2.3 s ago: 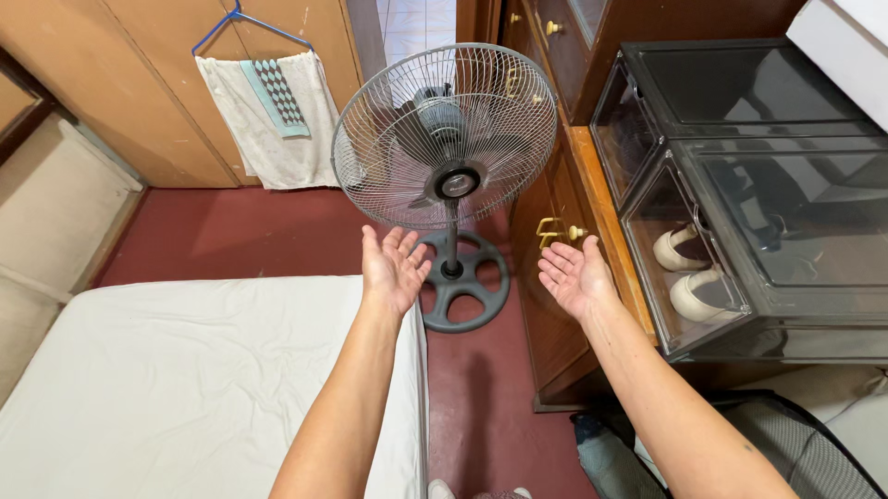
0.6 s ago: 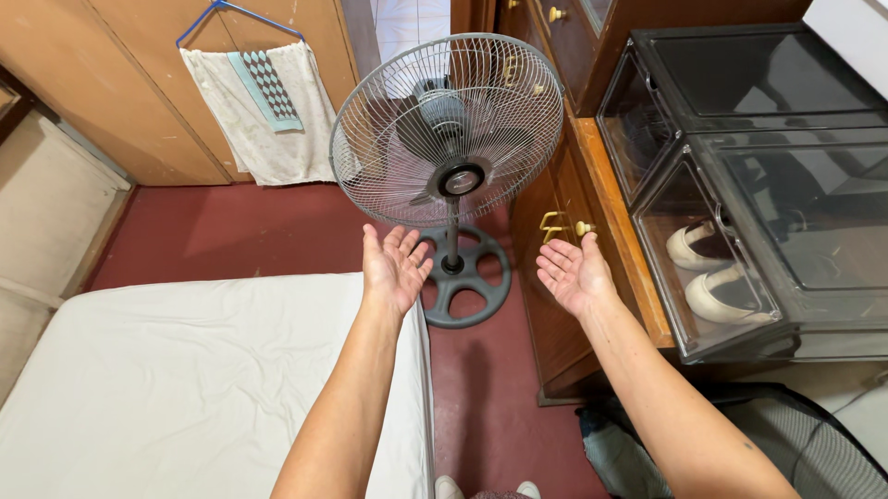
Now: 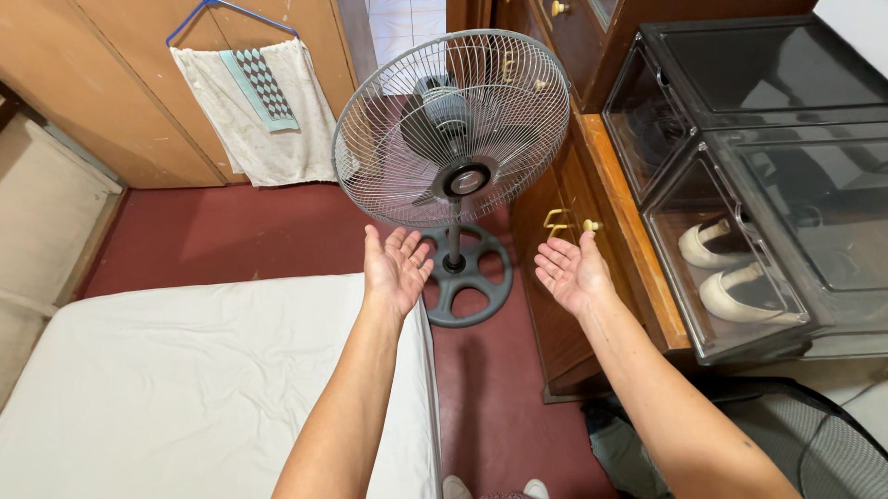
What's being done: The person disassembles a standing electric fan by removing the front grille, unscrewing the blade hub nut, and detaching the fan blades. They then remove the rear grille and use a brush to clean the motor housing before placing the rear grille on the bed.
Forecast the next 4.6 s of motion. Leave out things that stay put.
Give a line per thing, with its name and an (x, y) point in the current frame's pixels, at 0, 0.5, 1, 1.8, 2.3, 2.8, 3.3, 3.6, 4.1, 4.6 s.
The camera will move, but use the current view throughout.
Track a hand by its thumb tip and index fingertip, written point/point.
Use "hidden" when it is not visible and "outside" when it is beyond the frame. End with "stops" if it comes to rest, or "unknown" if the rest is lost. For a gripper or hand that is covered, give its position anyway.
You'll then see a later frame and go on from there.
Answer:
gray wire front fan grille with center badge: (455, 137) (455, 137) (455, 137) (436, 117) (436, 119) (433, 120) (435, 114) (443, 102) (434, 116) (427, 126)
left hand: (368, 228)/(404, 229) (416, 228)/(421, 236) (480, 165)/(475, 157) (517, 46)/(522, 23) (519, 40)/(523, 39) (520, 44)/(522, 43) (510, 41)/(515, 25) (428, 39)/(428, 21) (333, 103)/(332, 102) (314, 175)/(316, 168)
right hand: (590, 231)/(548, 240) (584, 219)/(546, 229) (591, 175)/(564, 182) (574, 84)/(569, 84) (566, 86)/(560, 94) (580, 92)/(574, 95) (578, 91)/(577, 94) (526, 56)/(536, 41) (389, 63)/(384, 47) (373, 71)/(370, 64)

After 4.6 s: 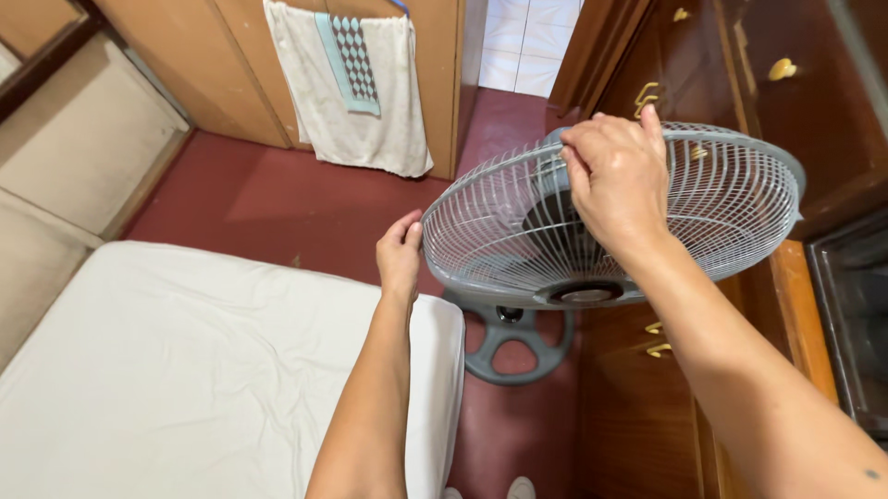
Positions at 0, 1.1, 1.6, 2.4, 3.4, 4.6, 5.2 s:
gray wire front fan grille with center badge: (599, 225) (599, 229) (587, 236) (609, 223) (559, 227) (574, 233) (555, 240)
left hand: (416, 226)/(419, 215) (428, 225)/(427, 235) (428, 221)/(420, 225) (423, 265)/(426, 255) (472, 291)/(483, 283) (467, 284)/(468, 280) (515, 298)/(537, 292)
right hand: (566, 151)/(565, 139) (472, 192)/(483, 188) (475, 193)/(485, 190) (656, 203)/(704, 160) (603, 290)/(588, 286) (553, 303)/(529, 290) (630, 287)/(622, 284)

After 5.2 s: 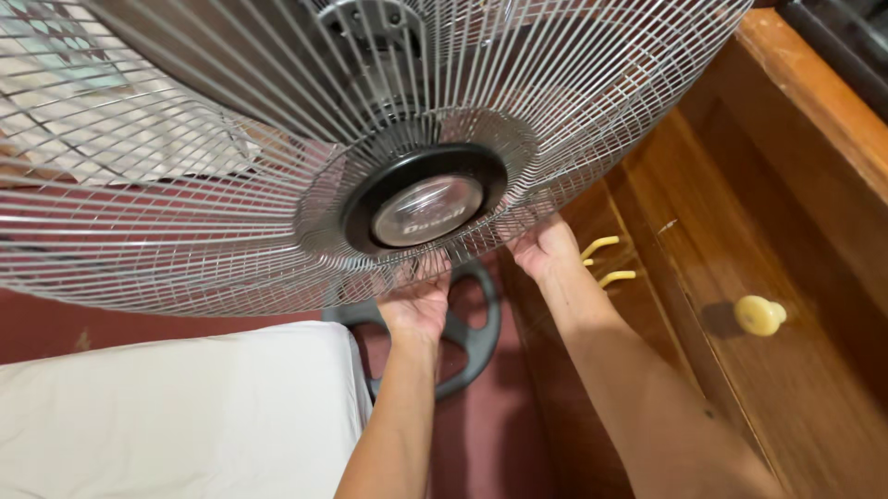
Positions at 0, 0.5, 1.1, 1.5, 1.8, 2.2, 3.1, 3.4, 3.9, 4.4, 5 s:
gray wire front fan grille with center badge: (395, 146) (385, 150) (398, 137) (384, 68) (375, 42) (403, 80) (361, 181) (201, 107) hidden hidden hidden
left hand: (373, 265)/(406, 245) (380, 256)/(409, 237) (329, 283)/(346, 263) (177, 306)/(200, 268) (95, 294)/(141, 253) (96, 316)/(138, 266) outside unknown
right hand: (533, 197)/(521, 195) (534, 206)/(531, 200) (579, 187)/(565, 183) (666, 126)/(612, 132) (675, 107)/(619, 130) (691, 119)/(636, 121) (780, 161)/(725, 188) outside/(834, 104) unknown

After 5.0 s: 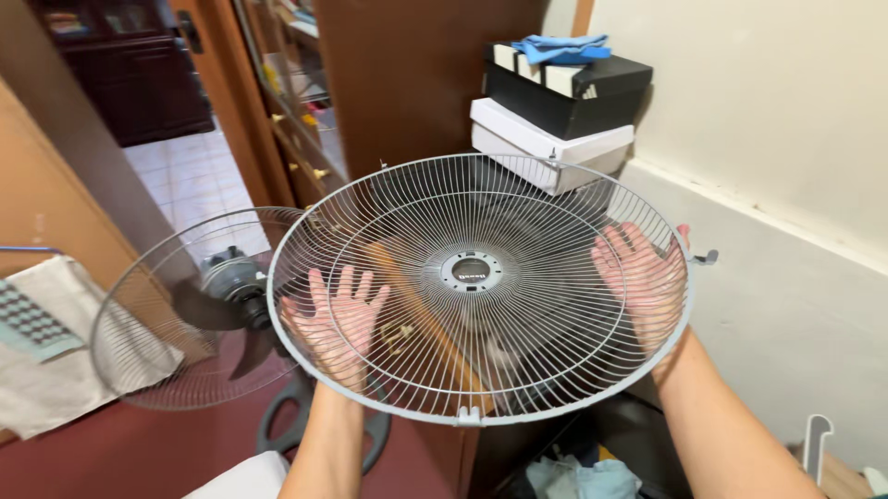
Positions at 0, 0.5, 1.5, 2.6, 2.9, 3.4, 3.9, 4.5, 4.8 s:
gray wire front fan grille with center badge: (475, 280) (492, 288) (502, 260) (522, 260) (521, 265) (547, 244) (531, 264) (526, 261) (540, 267)
left hand: (280, 302)/(313, 265) (333, 297)/(362, 268) (391, 332)/(356, 317) (369, 304)/(370, 301) (379, 328)/(362, 306) (400, 300)/(388, 281) (390, 288)/(396, 290) (369, 300)/(388, 305) (336, 309)/(344, 309)
right hand: (687, 229)/(623, 226) (701, 258)/(660, 250) (676, 310)/(667, 311) (693, 324)/(665, 330) (687, 330)/(663, 327) (736, 342)/(703, 327) (707, 341)/(670, 338) (650, 312)/(690, 269) (480, 306)/(481, 267)

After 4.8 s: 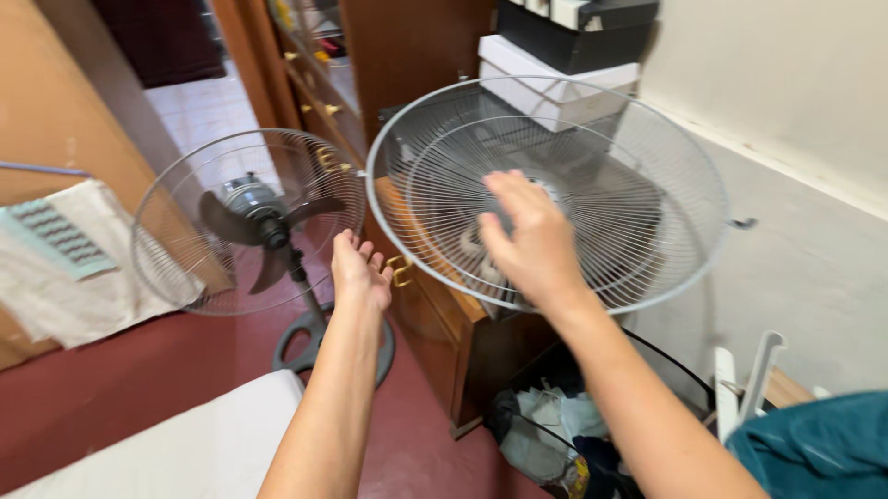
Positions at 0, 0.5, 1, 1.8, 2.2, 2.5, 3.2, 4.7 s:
dark three-blade fan propeller: (272, 230) (272, 230) (272, 230) (272, 249) stops
black ribbed blade hub nut: (276, 238) (276, 238) (276, 238) (281, 260) stops
left hand: (346, 231)/(353, 235) (223, 252)/(240, 253) (193, 284)/(198, 288) (245, 259)/(245, 255) (250, 263)/(257, 271) (252, 266)/(256, 270) (249, 262)/(253, 268) (249, 262)/(250, 262)
right hand: (486, 215)/(488, 178) (245, 269)/(242, 246) (294, 259)/(295, 258) (285, 251)/(280, 265) (276, 261)/(283, 265) (276, 263)/(283, 266) (268, 259)/(278, 262) (272, 260)/(278, 273)

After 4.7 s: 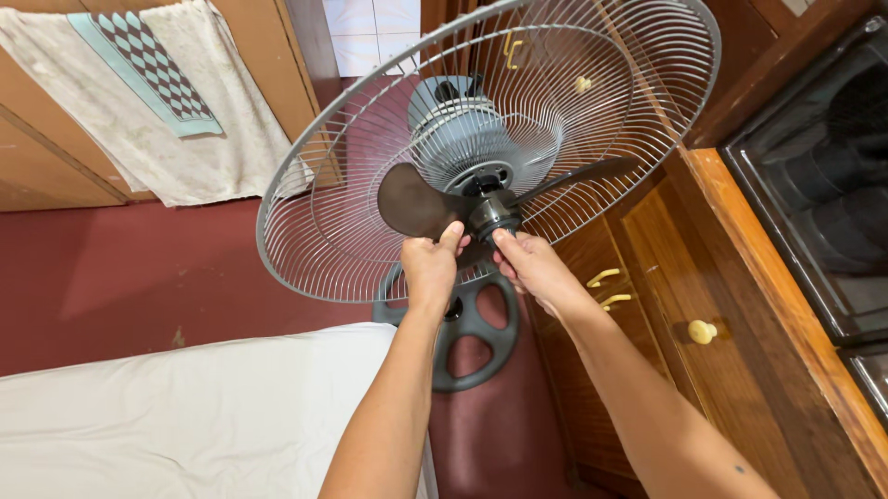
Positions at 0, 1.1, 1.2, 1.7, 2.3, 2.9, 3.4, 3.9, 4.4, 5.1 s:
dark three-blade fan propeller: (486, 212) (484, 216) (485, 214) (484, 216) (490, 220) stops
black ribbed blade hub nut: (502, 231) (488, 237) (488, 236) (494, 240) (504, 241) (503, 245) stops
left hand: (459, 225)/(459, 224) (500, 233)/(510, 250) (497, 234)/(509, 252) (481, 246)/(507, 263) (461, 229)/(463, 211) (464, 238)/(464, 219) (465, 236)/(467, 219) (467, 235)/(472, 236) (463, 237)/(469, 238) (461, 239)/(471, 240)
right hand: (497, 234)/(499, 259) (487, 209)/(506, 204) (487, 208)/(501, 205) (514, 211)/(526, 197) (488, 240)/(512, 245) (509, 239)/(501, 241) (488, 268)/(517, 252) (496, 263)/(530, 244) (515, 248)/(509, 249) (485, 256)/(515, 238)

